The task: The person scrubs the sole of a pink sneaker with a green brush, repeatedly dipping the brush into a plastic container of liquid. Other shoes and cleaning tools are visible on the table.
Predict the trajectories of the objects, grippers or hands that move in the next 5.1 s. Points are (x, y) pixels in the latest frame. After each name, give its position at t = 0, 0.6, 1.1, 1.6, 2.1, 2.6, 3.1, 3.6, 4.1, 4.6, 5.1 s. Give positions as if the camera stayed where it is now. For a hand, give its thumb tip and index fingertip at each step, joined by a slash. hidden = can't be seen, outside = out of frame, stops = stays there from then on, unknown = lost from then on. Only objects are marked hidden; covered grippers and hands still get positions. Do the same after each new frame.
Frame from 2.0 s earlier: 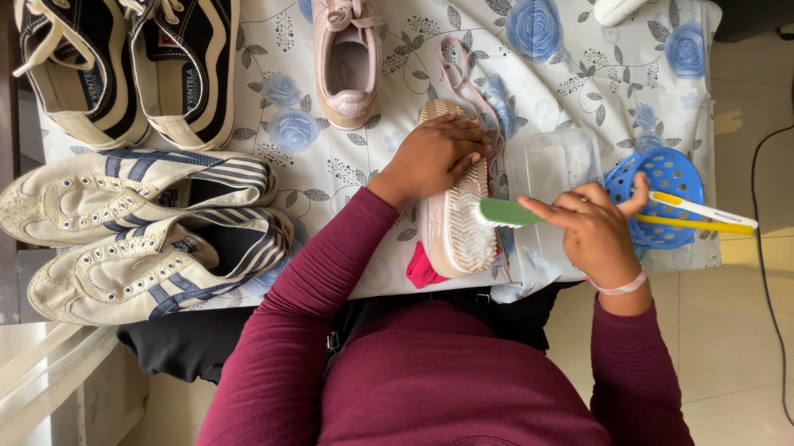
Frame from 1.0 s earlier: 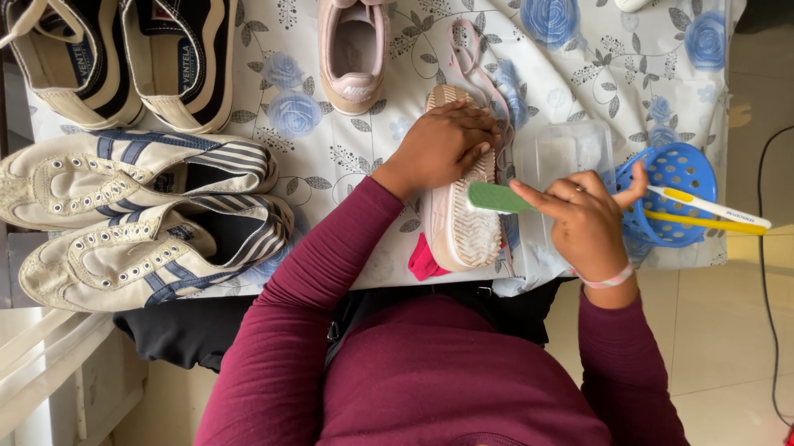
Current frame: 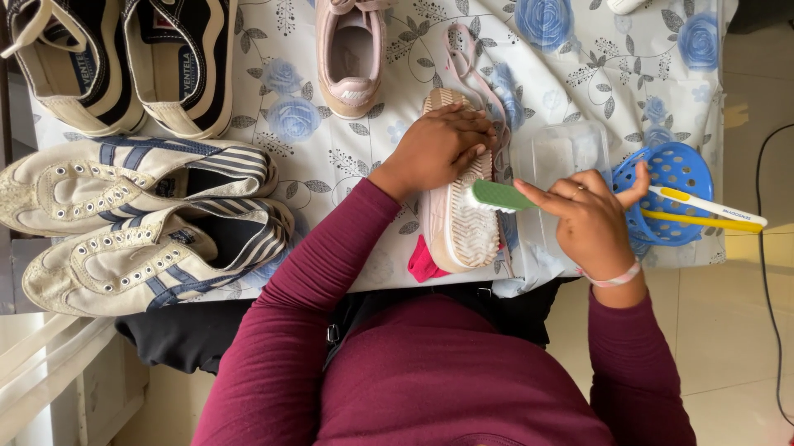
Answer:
green scrubbing brush: (505, 196) (491, 200) (511, 208) (508, 212) (496, 215) (482, 213) (504, 214) (489, 213) (487, 213) (508, 214) (511, 220)
right hand: (569, 196)/(517, 190) (555, 200)/(505, 194) (577, 207)/(524, 200) (567, 212)/(521, 198) (559, 228)/(503, 214) (550, 219)/(491, 212) (586, 230)/(517, 212) (554, 222)/(500, 214) (558, 220)/(502, 214) (582, 226)/(521, 216) (583, 229)/(525, 220)

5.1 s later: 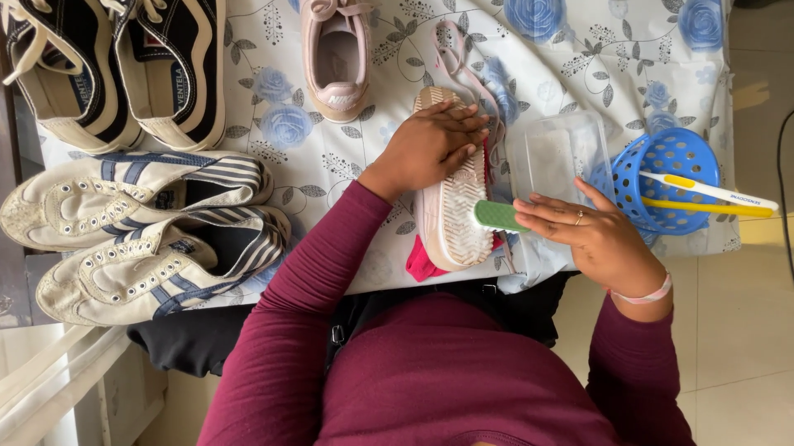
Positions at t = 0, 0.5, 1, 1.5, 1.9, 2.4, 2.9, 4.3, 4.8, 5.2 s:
green scrubbing brush: (505, 217) (498, 218) (484, 220) (487, 223) (487, 224) (508, 229) (510, 230) (501, 239) (483, 242) (498, 246)
right hand: (579, 223)/(518, 216) (571, 220)/(511, 218) (555, 216)/(497, 219) (563, 222)/(501, 223) (554, 222)/(499, 224) (580, 230)/(523, 226) (580, 229)/(527, 229) (581, 238)/(515, 238) (561, 233)/(499, 241) (574, 236)/(513, 243)

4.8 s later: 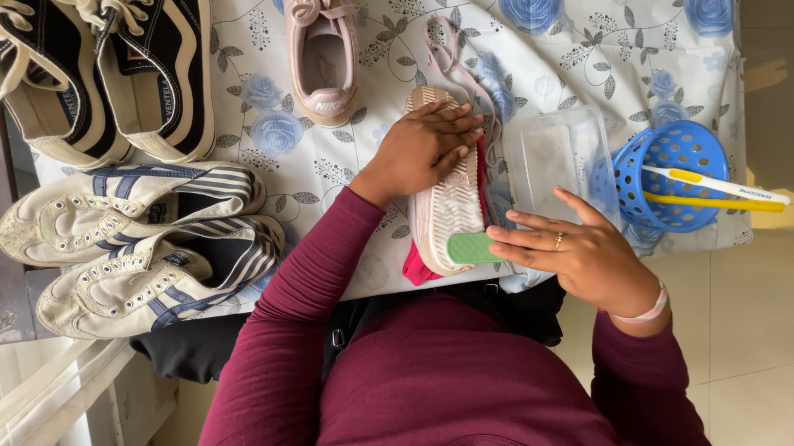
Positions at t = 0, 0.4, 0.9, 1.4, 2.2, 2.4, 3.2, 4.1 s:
green scrubbing brush: (478, 248) (493, 251) (472, 258) (497, 253) (463, 250) (486, 247) (469, 239) (474, 233)
right hand: (557, 237)/(493, 247) (571, 239)/(508, 248) (537, 246)/(487, 256) (573, 240)/(512, 250) (538, 235)/(476, 248) (566, 235)/(500, 243) (547, 232)/(483, 237) (547, 229)/(488, 232)

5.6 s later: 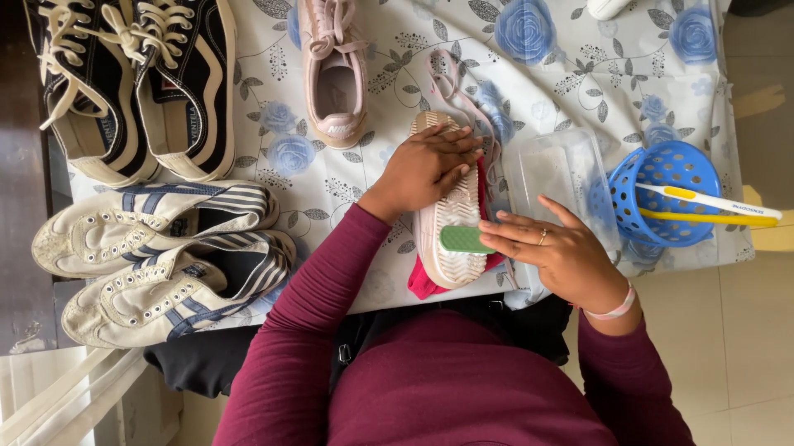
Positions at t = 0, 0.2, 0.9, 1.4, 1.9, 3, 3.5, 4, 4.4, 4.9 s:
green scrubbing brush: (470, 239) (487, 239) (473, 234) (491, 203) (477, 228) (472, 228) (478, 258) (601, 230) (588, 195) (570, 193)
left hand: (470, 168)/(482, 158) (470, 168)/(481, 158) (471, 168)/(482, 158) (470, 167)/(481, 157) (470, 167)/(480, 158) (470, 167)/(482, 157) (473, 166)/(483, 157) (497, 173)/(511, 150) (518, 203)/(523, 166) (524, 208)/(533, 156)
right hand: (541, 237)/(483, 238) (558, 235)/(500, 235) (541, 234)/(485, 232) (555, 220)/(503, 200) (542, 247)/(486, 231) (529, 244)/(483, 232) (534, 273)/(495, 268) (624, 263)/(613, 221) (621, 231)/(601, 209) (585, 231)/(577, 210)

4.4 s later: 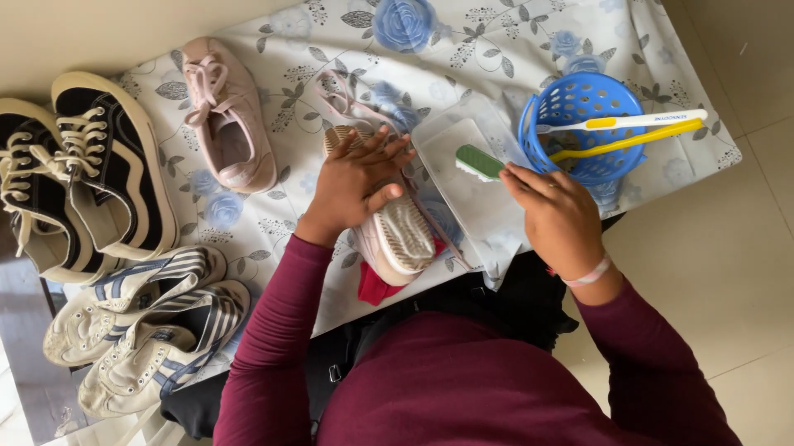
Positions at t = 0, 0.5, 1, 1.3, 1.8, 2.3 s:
green scrubbing brush: (488, 166) (480, 167) (472, 169) (466, 161) (456, 166) (454, 169)
left hand: (408, 195)/(416, 155) (416, 197)/(420, 144) (426, 193)/(430, 147) stops
right hand: (531, 193)/(502, 176) (507, 200)/(492, 182) (499, 204)/(481, 183) (488, 197)/(473, 174) (480, 201)/(466, 182) (482, 202)/(469, 190)

